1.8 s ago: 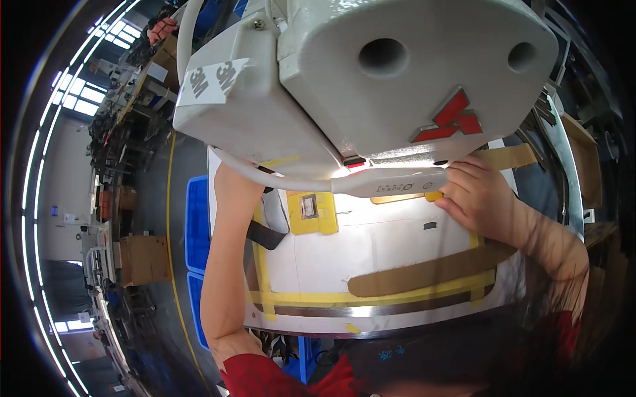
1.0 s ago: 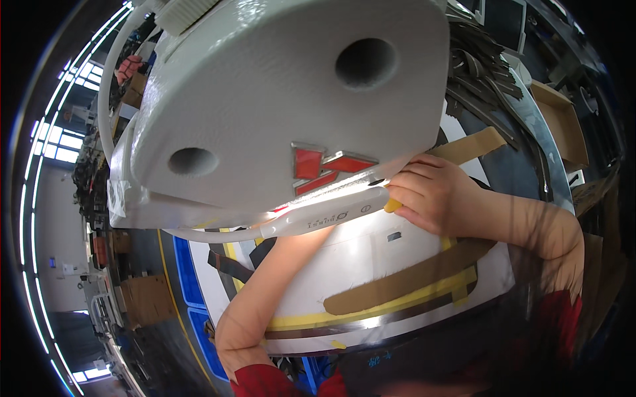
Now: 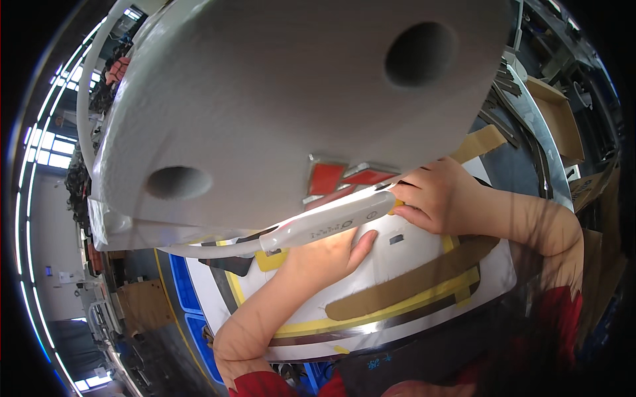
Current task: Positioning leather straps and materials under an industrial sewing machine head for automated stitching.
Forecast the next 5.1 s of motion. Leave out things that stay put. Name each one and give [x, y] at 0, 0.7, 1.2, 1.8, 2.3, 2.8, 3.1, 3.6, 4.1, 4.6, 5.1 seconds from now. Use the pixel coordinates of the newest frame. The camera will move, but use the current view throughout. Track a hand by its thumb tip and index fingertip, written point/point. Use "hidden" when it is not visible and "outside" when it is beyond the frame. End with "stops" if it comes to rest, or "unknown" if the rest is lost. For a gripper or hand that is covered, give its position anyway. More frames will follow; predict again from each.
tan strap with dark zipper: [465, 151] [468, 149] [476, 139] [476, 144] [434, 235] [474, 290] [500, 208] [441, 206] [466, 193] [430, 168] [417, 178]
black and grey fabric tab: hidden hidden hidden hidden [294, 250] [545, 330] hidden [513, 122] [523, 156] [520, 134] [520, 133]
left hand: [368, 233]/[370, 199] [372, 234]/[365, 201] [364, 229]/[355, 203] [334, 208]/[331, 195] [382, 269]/[393, 258] [461, 271]/[470, 231] [422, 244]/[421, 226] [388, 238]/[383, 228] [389, 240]/[384, 234] [395, 247]/[396, 208] [394, 244]/[387, 197]
right hand: [401, 215]/[387, 192] [401, 216]/[390, 189] [397, 210]/[385, 183] [399, 175]/[397, 147] [421, 240]/[410, 207] [538, 347]/[453, 287] unknown

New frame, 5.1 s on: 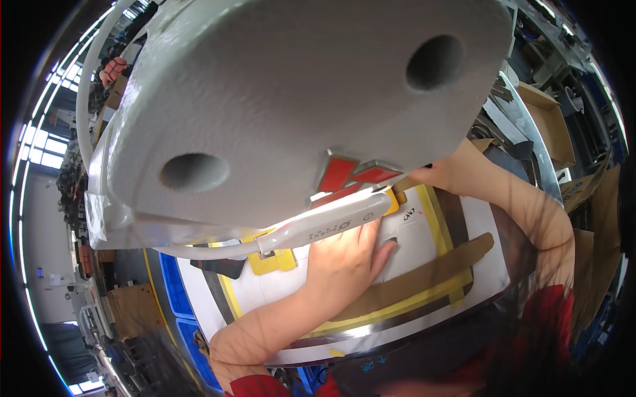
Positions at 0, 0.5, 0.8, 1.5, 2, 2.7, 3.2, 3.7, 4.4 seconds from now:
tan strap with dark zipper: [409, 182] [413, 179] [405, 183] [413, 176] [472, 160] [373, 174] [393, 184] [398, 181] [380, 231]
black and grey fabric tab: [512, 137] [514, 139] [521, 158] [516, 159] [516, 161] hidden hidden hidden [315, 306]
left hand: [387, 248]/[380, 200] [386, 237]/[366, 197] [390, 234]/[368, 203] [383, 240]/[367, 200] [379, 239]/[366, 201] [517, 181]/[512, 168] [503, 180]/[505, 170] [500, 190]/[507, 185] [290, 327]/[288, 310]
right hand: [403, 172]/[406, 151] [403, 165]/[401, 160] [387, 174]/[389, 161] [398, 177]/[399, 164] [398, 192]/[396, 177] [393, 196]/[394, 187] [396, 194]/[393, 185] [402, 193]/[389, 183] [401, 193]/[389, 190]

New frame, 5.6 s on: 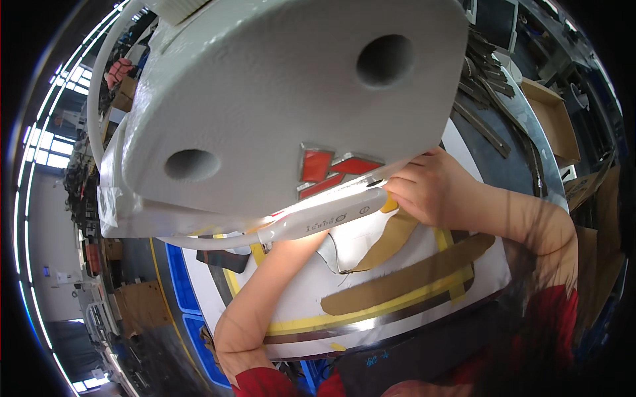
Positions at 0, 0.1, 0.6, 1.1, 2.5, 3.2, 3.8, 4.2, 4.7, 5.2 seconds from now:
tan strap with dark zipper: [394, 236] [391, 241] [391, 242] [391, 239] [389, 223] [404, 228] hidden hidden hidden hidden
black and grey fabric tab: [330, 258] [330, 258] [330, 258] [330, 258] [340, 262] [342, 271] hidden hidden hidden hidden
tan strap: hidden hidden hidden hidden hidden [391, 286] [388, 292] [435, 234] [448, 206] [402, 179]
left hand: [335, 202]/[326, 188] [335, 203]/[326, 189] [359, 228]/[358, 203] [366, 233]/[361, 199] [350, 212]/[346, 199] [338, 222]/[327, 221] [249, 345]/[234, 322] [414, 265]/[403, 252] [383, 233]/[383, 221] [389, 243]/[382, 204]
right hand: [400, 202]/[385, 187] [394, 214]/[379, 191] [388, 218]/[375, 191] [393, 214]/[377, 190] [392, 199]/[379, 173] [427, 280]/[428, 277] [428, 274]/[424, 269] [467, 232]/[451, 210] [406, 221]/[411, 211] [393, 173]/[396, 164]

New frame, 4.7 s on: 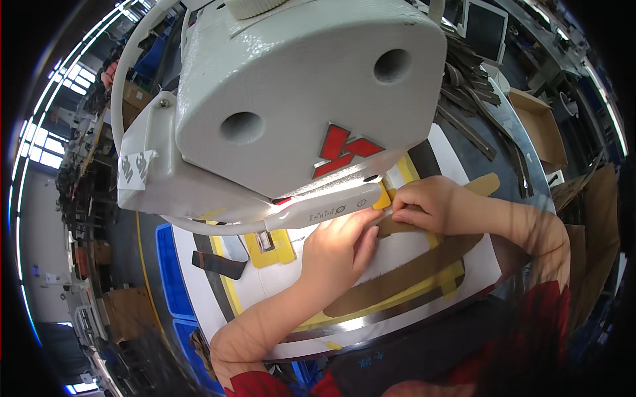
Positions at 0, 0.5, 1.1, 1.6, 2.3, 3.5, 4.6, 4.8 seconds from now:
tan strap: [437, 206] [394, 182] [426, 163] [430, 162] stops
dark brown zipper: hidden hidden hidden [451, 37] [399, 225] [387, 236] [391, 184] [390, 184]
left hand: [376, 232]/[376, 221] [381, 243]/[375, 205] [379, 239]/[364, 201] [378, 237]/[366, 200] [388, 244]/[392, 209] [365, 231]/[378, 201] [360, 227]/[359, 210] [359, 228]/[359, 210]
right hand: [397, 221]/[401, 213] [384, 176]/[387, 168] [440, 126]/[454, 116] [443, 39]/[439, 29] [420, 229]/[412, 211] [405, 234]/[400, 226] [402, 188]/[398, 183] [402, 189]/[398, 184]

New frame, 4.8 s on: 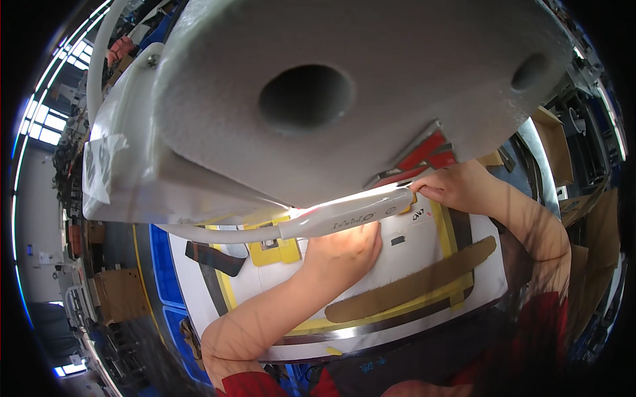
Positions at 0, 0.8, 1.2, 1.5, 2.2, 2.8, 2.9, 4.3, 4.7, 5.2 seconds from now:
black fabric tab with orange stripe: [216, 258] [216, 258] [220, 257] [215, 261] [296, 269] [310, 295] [310, 295] [306, 295] [315, 297] hidden
tan strap: [487, 159] [475, 160] [458, 162] [457, 162] [461, 160] [464, 160] [464, 160] [476, 159] stops
dark brown zipper: [407, 186] hidden hidden hidden [481, 191] stops
left hand: [370, 229]/[372, 211] [373, 229]/[377, 205] [235, 246]/[217, 232] [226, 259]/[223, 251] [311, 209]/[308, 208] [335, 223]/[336, 203] [343, 224]/[348, 199] [347, 230]/[358, 209] [360, 231]/[375, 197] [364, 237]/[363, 204]
right hand: [420, 192]/[418, 186] [412, 217]/[404, 195] [409, 214]/[404, 195] [408, 214]/[401, 195] [404, 214]/[398, 193] [397, 217]/[385, 193] [396, 217]/[386, 193] [401, 219]/[388, 193] [404, 217]/[393, 192] [397, 223]/[384, 196]

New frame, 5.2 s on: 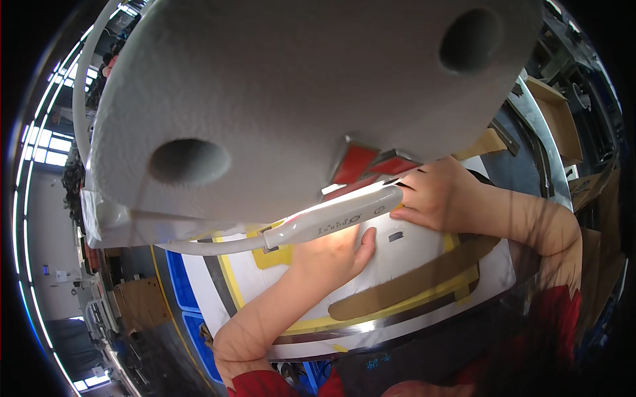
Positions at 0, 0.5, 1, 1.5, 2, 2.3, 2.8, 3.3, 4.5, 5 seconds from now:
black fabric tab with orange stripe: hidden hidden hidden [314, 272] [414, 250] [460, 213] [482, 179] [528, 114] [521, 132] [521, 121]
tan strap: [479, 146] [479, 146] [482, 143] [486, 140] [511, 250] [520, 269] [489, 254] [447, 203] [446, 194] [416, 175]
dark brown zipper: [481, 178] [483, 177] [473, 155] [464, 194] [449, 240] [485, 270] [475, 267] [446, 182] [430, 208] [421, 167]
light grey fabric piece: hidden hidden hidden hidden hidden [390, 231] [479, 197] [550, 163] hidden hidden
left hand: [367, 233]/[363, 200] [372, 233]/[368, 200] [364, 221]/[355, 198] [331, 205]/[326, 194] [391, 263]/[384, 253] [405, 284]/[423, 273] [475, 229]/[478, 216] [391, 245]/[386, 240] [387, 238]/[385, 220] [395, 245]/[389, 205]
right hand: [399, 217]/[384, 191] [404, 214]/[395, 188] [397, 199]/[385, 172] [409, 162]/[406, 142] [437, 260]/[427, 227] [481, 244]/[434, 253] [495, 163]/[429, 147] [528, 95]/[516, 103] [431, 218]/[422, 203] [420, 163]/[417, 149]

